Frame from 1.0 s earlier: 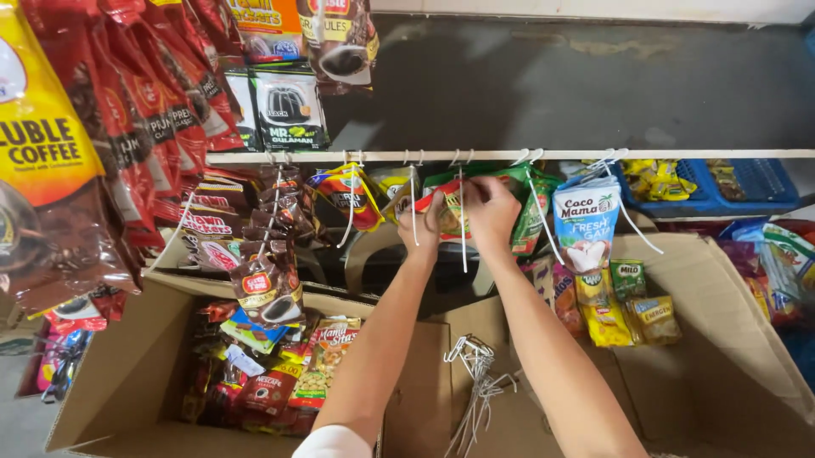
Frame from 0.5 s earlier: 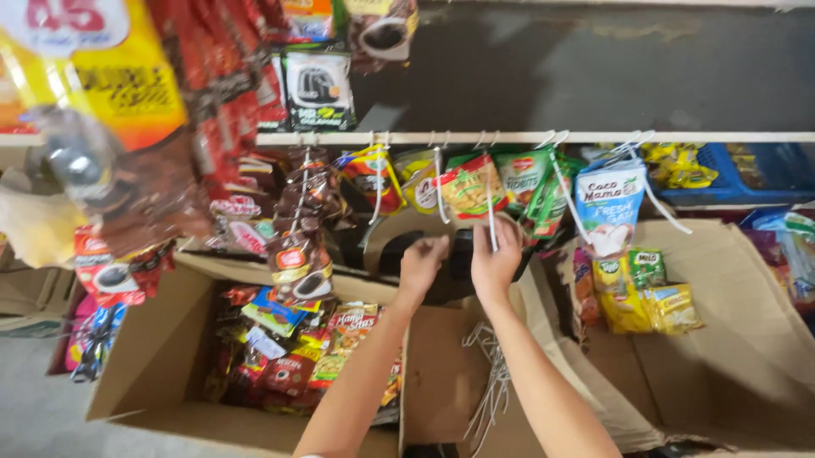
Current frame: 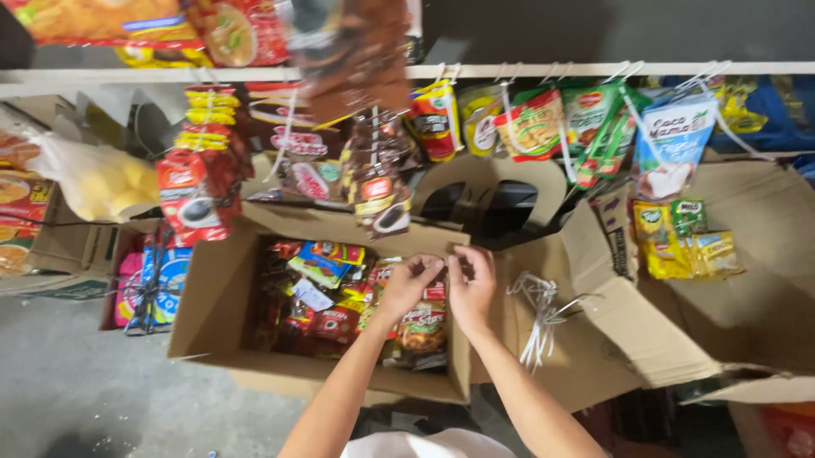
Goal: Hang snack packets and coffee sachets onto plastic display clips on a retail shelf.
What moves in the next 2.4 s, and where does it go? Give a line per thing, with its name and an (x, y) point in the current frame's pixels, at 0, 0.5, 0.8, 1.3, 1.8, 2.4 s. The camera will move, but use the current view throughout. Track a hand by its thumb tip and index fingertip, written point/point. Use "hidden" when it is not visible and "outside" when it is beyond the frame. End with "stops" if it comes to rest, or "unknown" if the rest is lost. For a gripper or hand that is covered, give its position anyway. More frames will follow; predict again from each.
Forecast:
Mama Sita's mix packet: (381, 291) (381, 291) (381, 291) (380, 316) (387, 317) (391, 299)
left hand: (438, 262)/(441, 263) (372, 313)/(371, 310) (365, 323)/(369, 316) (359, 347)/(360, 331) (367, 373)/(372, 355) (378, 331)/(372, 330)
right hand: (452, 256)/(457, 248) (373, 325)/(374, 316) (393, 345)/(387, 340) (384, 344)/(384, 341) (390, 352)/(401, 344) (384, 348)/(382, 343)

